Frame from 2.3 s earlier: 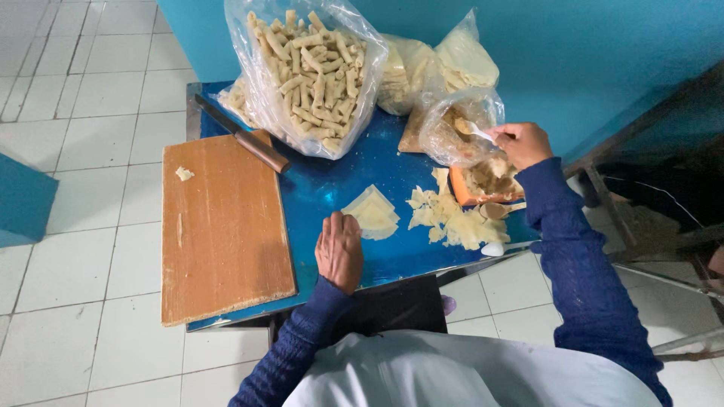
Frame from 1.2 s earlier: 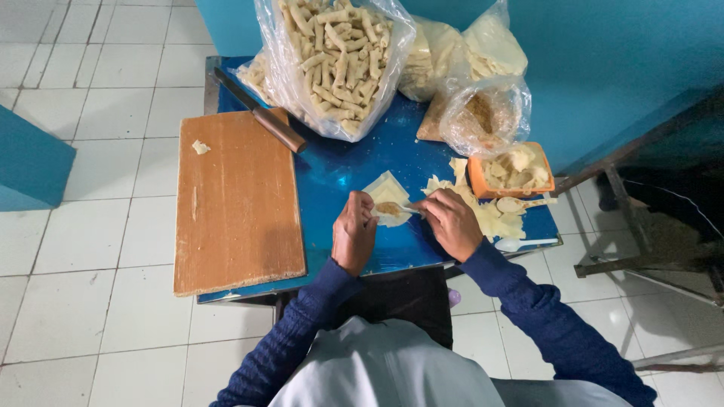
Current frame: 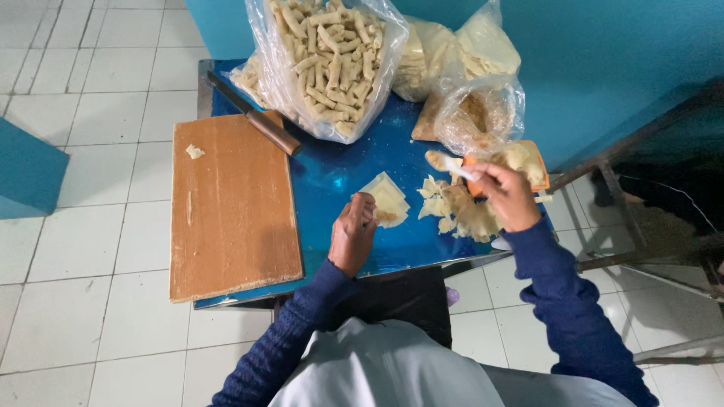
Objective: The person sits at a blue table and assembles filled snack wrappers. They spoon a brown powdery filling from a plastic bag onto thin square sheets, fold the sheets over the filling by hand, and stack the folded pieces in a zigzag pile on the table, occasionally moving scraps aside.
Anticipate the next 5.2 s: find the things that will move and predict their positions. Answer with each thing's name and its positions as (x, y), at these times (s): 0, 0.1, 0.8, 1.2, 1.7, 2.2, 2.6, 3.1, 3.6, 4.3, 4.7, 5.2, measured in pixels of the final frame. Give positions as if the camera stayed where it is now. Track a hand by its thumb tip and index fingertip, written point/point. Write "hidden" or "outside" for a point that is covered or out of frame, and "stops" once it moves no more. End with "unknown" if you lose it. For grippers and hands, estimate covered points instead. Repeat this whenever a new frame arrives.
white plastic spoon with brown powder: (454, 166) (478, 151) (481, 129) stops
thin pale wrapper sheet: (386, 203) (385, 204) (383, 204) (384, 205) (385, 202) (387, 200) (387, 202) (387, 202) (384, 194) (399, 173) hidden hidden
left hand: (375, 221)/(372, 204) (376, 221)/(372, 205) (377, 232)/(379, 205) (380, 233)/(380, 208) (385, 231)/(383, 212) (375, 203)/(379, 202) (381, 205)/(379, 206) (378, 200)/(373, 201) (370, 225)/(376, 207) (375, 232)/(387, 209) (369, 234)/(387, 209) (394, 240)/(401, 225)
right hand: (475, 176)/(468, 169) (491, 159)/(485, 153) (410, 217)/(413, 211) (403, 218)/(400, 207) (397, 214)/(398, 210) (393, 210)/(390, 204) (390, 213)/(392, 206) (396, 211)/(388, 199) (402, 204)/(385, 184) (399, 174)/(398, 143) (429, 62)/(424, 31) (482, 136)/(491, 139)

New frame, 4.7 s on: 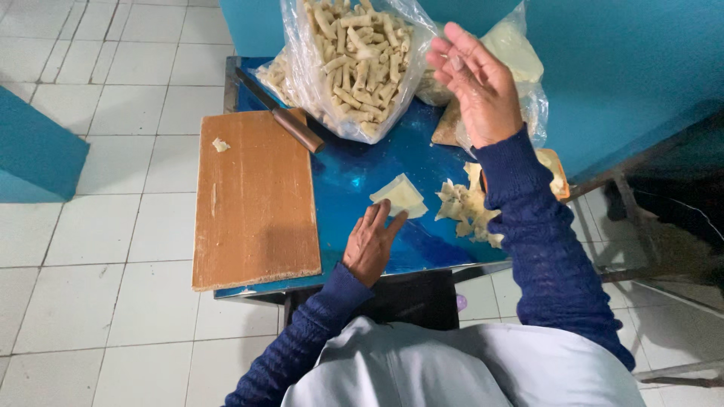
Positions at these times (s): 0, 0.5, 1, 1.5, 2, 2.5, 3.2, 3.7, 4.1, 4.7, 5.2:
white plastic spoon with brown powder: (498, 135) (496, 133) (496, 127) (511, 126) (417, 206) (419, 203) (429, 196) (415, 202) (465, 162) (509, 138) (509, 138)
left hand: (383, 234)/(402, 210) (408, 241)/(416, 227) (381, 210)/(372, 199) (381, 204)/(381, 201) (380, 204)/(377, 192) (388, 200)/(387, 190) (380, 203)/(380, 188) (379, 205)/(376, 186) (388, 201)/(387, 185) (391, 220)/(393, 193) (394, 221)/(394, 195)
right hand: (454, 67)/(451, 37) (500, 143)/(508, 145) (497, 137)/(506, 131) (536, 145)/(534, 139) (446, 214)/(443, 209) (452, 212)/(447, 205) (461, 201)/(454, 196) (447, 207)/(438, 201) (494, 179)/(494, 172) (428, 211)/(429, 203) (425, 204)/(424, 197)

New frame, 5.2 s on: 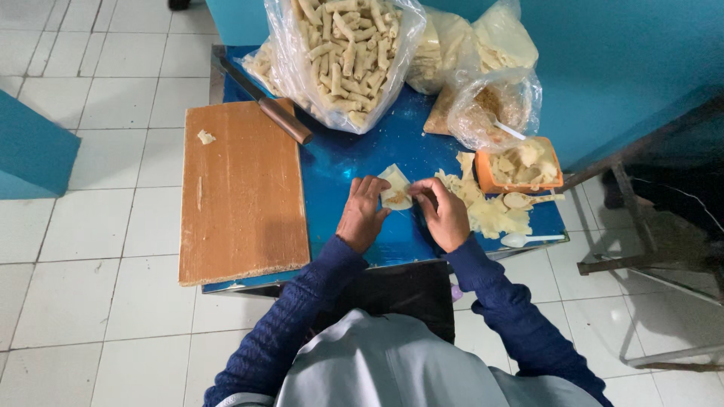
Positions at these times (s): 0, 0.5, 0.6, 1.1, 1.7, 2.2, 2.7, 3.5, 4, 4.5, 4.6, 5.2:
thin pale wrapper sheet: (395, 190) (395, 190) (395, 190) (395, 184) (395, 187) (394, 182) (393, 185) (394, 169) (416, 102) hidden hidden hidden
thin pale wrapper sheet: hidden hidden hidden hidden hidden hidden hidden (397, 184) (397, 184) (398, 182) (400, 182) (388, 211)
left hand: (387, 213)/(387, 187) (391, 213)/(390, 190) (392, 214)/(390, 190) (384, 187)/(387, 185) (388, 193)/(388, 189) (388, 183)/(389, 183) (392, 188)/(389, 180) (379, 207)/(389, 185) (384, 186)/(380, 178) (378, 177)/(382, 166) (386, 171)/(387, 163) (374, 211)/(365, 195)
right hand: (418, 196)/(417, 188) (411, 207)/(409, 195) (409, 203)/(408, 197) (406, 187)/(406, 181) (399, 196)/(400, 188) (402, 187)/(400, 181) (403, 191)/(400, 183) (409, 172)/(384, 139) (423, 103)/(424, 70) (517, 101)/(512, 97) (517, 114)/(515, 112) (505, 122)/(501, 122)

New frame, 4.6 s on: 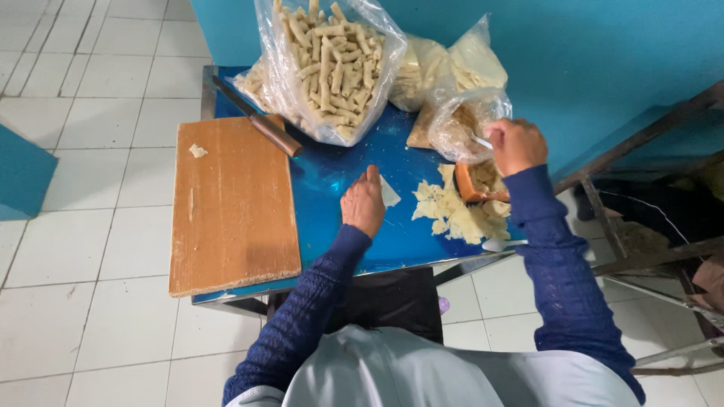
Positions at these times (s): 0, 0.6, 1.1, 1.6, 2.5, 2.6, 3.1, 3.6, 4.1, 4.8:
white plastic spoon with brown powder: (481, 140) (474, 139) (486, 131) (394, 222) (417, 198) (469, 161) (473, 117) stops
thin pale wrapper sheet: (387, 193) (376, 222) (373, 222) (376, 221) (379, 223) (379, 222) (380, 222) (380, 222) (381, 222) (379, 216)
left hand: (372, 183)/(374, 176) (362, 222)/(353, 206) (355, 230)/(344, 208) (360, 231)/(349, 207) (364, 229)/(359, 204) (364, 227)/(359, 202) (372, 236)/(367, 215) (377, 241)/(376, 215) (378, 238)/(381, 224) (373, 217)/(377, 217)
right hand: (492, 129)/(491, 127) (482, 137)/(478, 137) (505, 143)/(502, 140) (422, 225)/(418, 220) (450, 214)/(446, 208) (489, 181)/(489, 178) (407, 228)/(406, 219) (399, 225)/(404, 221) (395, 228)/(393, 216) (386, 219)/(388, 216)

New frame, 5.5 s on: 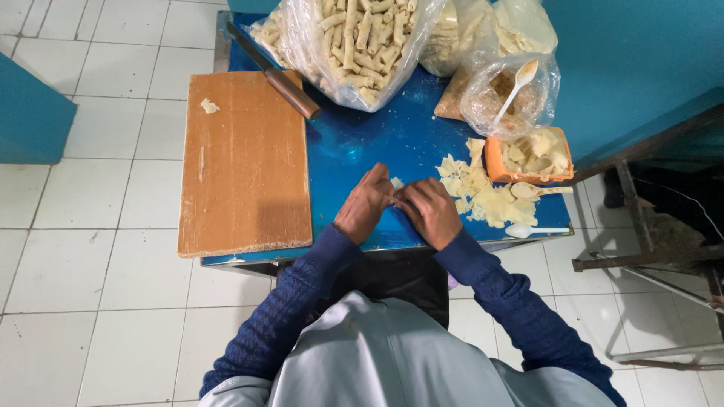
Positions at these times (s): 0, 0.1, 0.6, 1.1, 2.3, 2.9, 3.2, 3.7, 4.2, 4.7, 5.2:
thin pale wrapper sheet: (395, 192) (394, 192) (394, 188) (395, 173) hidden hidden hidden hidden hidden hidden hidden
clear plastic bag of wrapper sheets with pointed corner: (523, 28) (523, 28) (523, 28) (523, 28) (520, 16) (521, 8) (521, 8) (525, 16) (522, 21) stops
left hand: (393, 199)/(390, 193) (393, 198)/(389, 191) (379, 189)/(385, 177) (375, 207)/(377, 197) (373, 220)/(372, 210) (473, 99)/(460, 66) (454, 34)/(451, 34) (460, 56)/(460, 49) (473, 143)/(474, 129) (376, 230)/(384, 221) (374, 230)/(380, 222)
right hand: (400, 203)/(402, 195) (398, 198)/(402, 193) (411, 207)/(401, 188) (417, 180)/(396, 147) (491, 13)/(492, 12) (500, 26)/(501, 20) (501, 16)/(497, 15) (479, 31)/(481, 36) (481, 29)/outside (447, 37)/outside (498, 51)/(516, 27)

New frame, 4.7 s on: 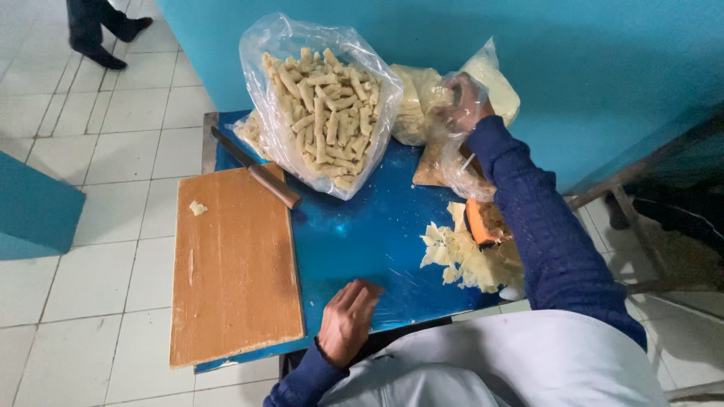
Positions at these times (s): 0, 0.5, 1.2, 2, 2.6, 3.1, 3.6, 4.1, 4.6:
thick stack of pale wrapper sheets: hidden (475, 105) (483, 178) (370, 284) (367, 257) (358, 270) (354, 275) (355, 281) (353, 282)
left hand: (372, 302)/(379, 293) (370, 302)/(376, 294) (389, 276)/(382, 250) (360, 298)/(367, 272) (372, 271)/(360, 253) (372, 282)/(350, 266) (363, 289)/(347, 270) stops
right hand: (417, 106)/(438, 71) (468, 111)/(481, 88) (498, 171)/(487, 160) (423, 123)/(418, 114) (417, 176)/(410, 182) (383, 269)/(382, 240) (370, 282)/(375, 272) (376, 283)/(377, 282) (369, 285)/(373, 282)

